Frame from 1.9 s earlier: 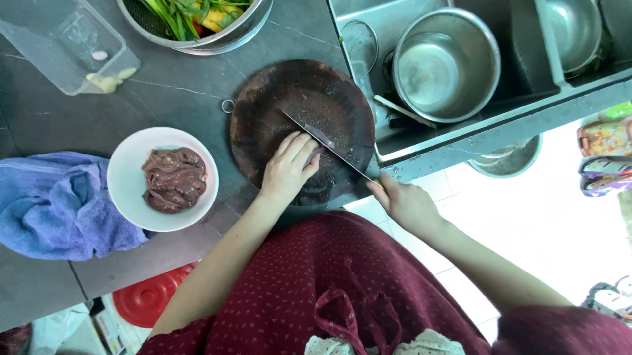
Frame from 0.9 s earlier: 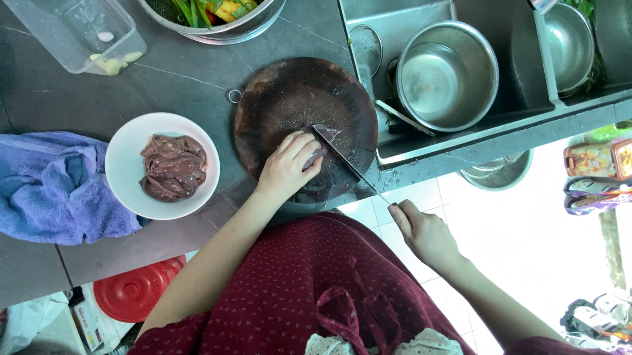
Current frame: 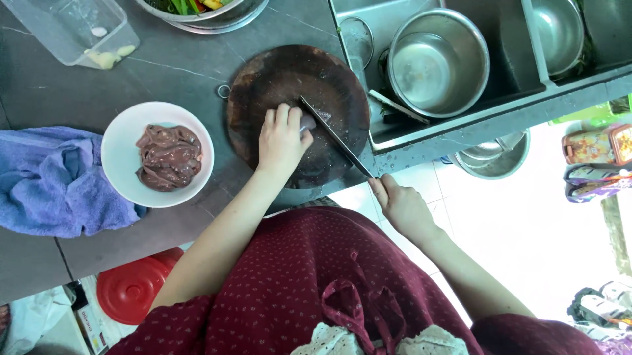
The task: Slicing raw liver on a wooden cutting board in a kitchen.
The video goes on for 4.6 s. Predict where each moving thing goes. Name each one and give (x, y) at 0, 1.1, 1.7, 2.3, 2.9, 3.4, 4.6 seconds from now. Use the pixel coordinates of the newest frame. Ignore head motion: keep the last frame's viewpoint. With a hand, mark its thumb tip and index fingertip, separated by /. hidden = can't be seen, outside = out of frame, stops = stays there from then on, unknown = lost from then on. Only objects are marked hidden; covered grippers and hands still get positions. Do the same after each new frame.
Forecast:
kitchen knife: (342, 144) (332, 144) (343, 135) (301, 123) (316, 127) (331, 145) (344, 161)
chunk of raw liver: (303, 122) (289, 124) (307, 131) (306, 146) (300, 140) (301, 135) (286, 134)
left hand: (306, 134)/(300, 116) (296, 129)/(289, 119) (317, 150)/(306, 130) (311, 155)/(313, 137) (307, 153)/(306, 139) (311, 154)/(308, 141) (293, 138)/(282, 128)
right hand: (372, 184)/(384, 188) (361, 185)/(376, 184) (377, 184)/(385, 192) (337, 167)/(348, 162) (353, 170)/(360, 170) (367, 183)/(378, 187) (379, 197)/(390, 199)

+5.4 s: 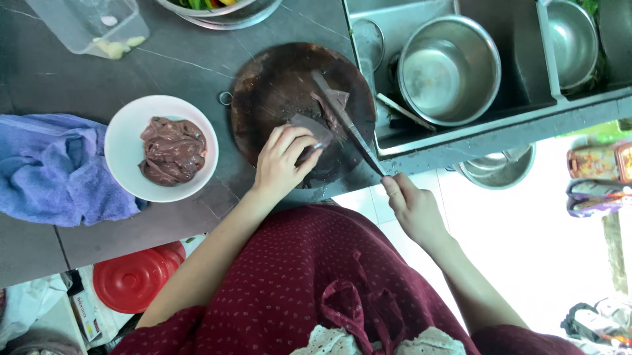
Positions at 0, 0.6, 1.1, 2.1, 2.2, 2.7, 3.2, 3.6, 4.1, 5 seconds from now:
kitchen knife: (352, 130) (339, 159) (344, 166) (347, 123) (337, 145) (317, 132) (335, 152) (347, 123) (342, 159) (357, 123)
chunk of raw liver: (309, 133) (309, 142) (312, 143) (312, 138) (307, 139) (304, 145) (303, 144) (302, 145) (302, 147) (314, 134)
right hand: (388, 181)/(390, 195) (375, 203)/(385, 202) (373, 204)/(383, 201) (378, 175)/(383, 185) (373, 183)/(384, 187) (351, 176)/(359, 169) (364, 191)/(375, 186) (376, 167)/(375, 181) (376, 201)/(390, 202) (385, 175)/(385, 193)

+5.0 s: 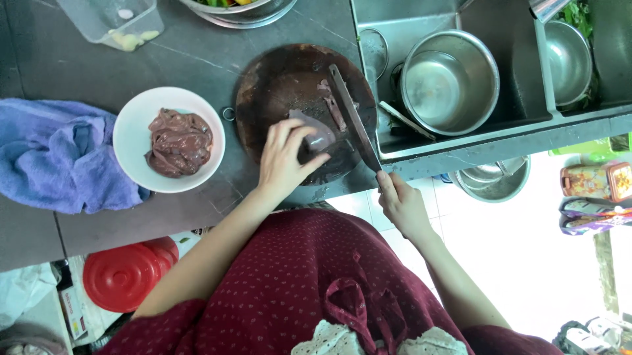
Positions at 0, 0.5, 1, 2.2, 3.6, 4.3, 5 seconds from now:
kitchen knife: (355, 124) (342, 161) (305, 123) (339, 155) (333, 140) (332, 155) (327, 152)
chunk of raw liver: (313, 133) (301, 132) (299, 136) (298, 135) (297, 127) (301, 129) (305, 138)
left hand: (322, 155)/(309, 136) (318, 151)/(316, 140) (313, 150)/(311, 143) (309, 148)/(306, 143) (305, 136)/(295, 120) (313, 149)/(313, 134) (309, 150)/(308, 134)
right hand: (381, 176)/(380, 195) (376, 205)/(390, 207) (338, 167)/(351, 165) (372, 201)/(384, 203) (357, 183)/(363, 193) (363, 197)/(373, 201) (354, 195)/(366, 192)

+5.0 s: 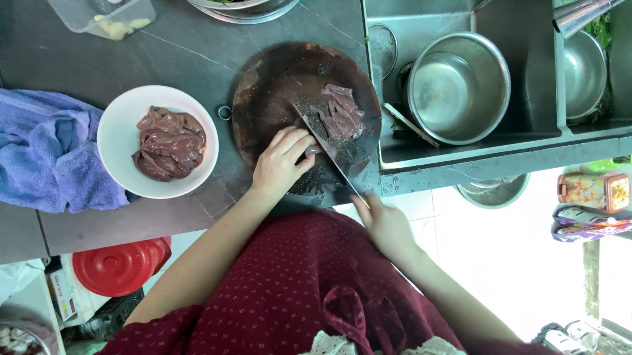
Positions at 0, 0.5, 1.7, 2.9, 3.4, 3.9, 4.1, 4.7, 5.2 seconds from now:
kitchen knife: (331, 158) (320, 125) (353, 137) (302, 118) (313, 128) (346, 124) (346, 122) (345, 124) (344, 129)
chunk of raw liver: (309, 144) (309, 141) (316, 145) (310, 146) (309, 149) (312, 124) (317, 121) (306, 102) (313, 139)
left hand: (312, 156)/(312, 140) (312, 158)/(313, 141) (322, 153)/(318, 134) (317, 156)/(316, 142) (313, 154)/(313, 141) (298, 115)/(291, 102) (322, 133)/(307, 109) (307, 109)/(302, 96) (306, 162)/(299, 154)
right hand: (356, 205)/(368, 201) (347, 172)/(357, 172) (378, 187)/(375, 206) (330, 169)/(345, 170) (343, 178)/(355, 173) (369, 171)/(368, 192) (368, 171)/(367, 192) (366, 172)/(366, 192) (368, 182)/(374, 191)

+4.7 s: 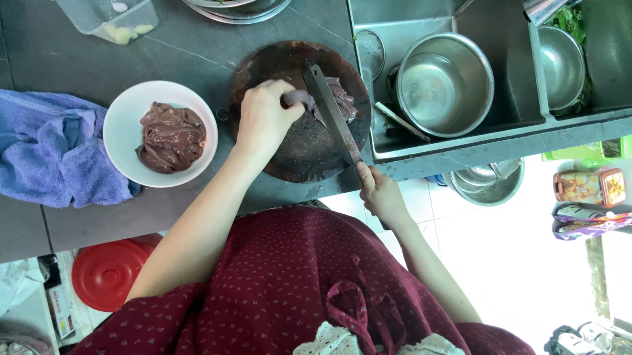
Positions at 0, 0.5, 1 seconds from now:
kitchen knife: (337, 120) (336, 125) (326, 153)
chunk of raw liver: (297, 99) (307, 135) (301, 141)
left hand: (299, 105)/(293, 93) (301, 157)/(294, 149) (299, 166)/(300, 156)
right hand: (359, 165)/(361, 186) (362, 175)/(368, 184) (360, 200)/(365, 204)

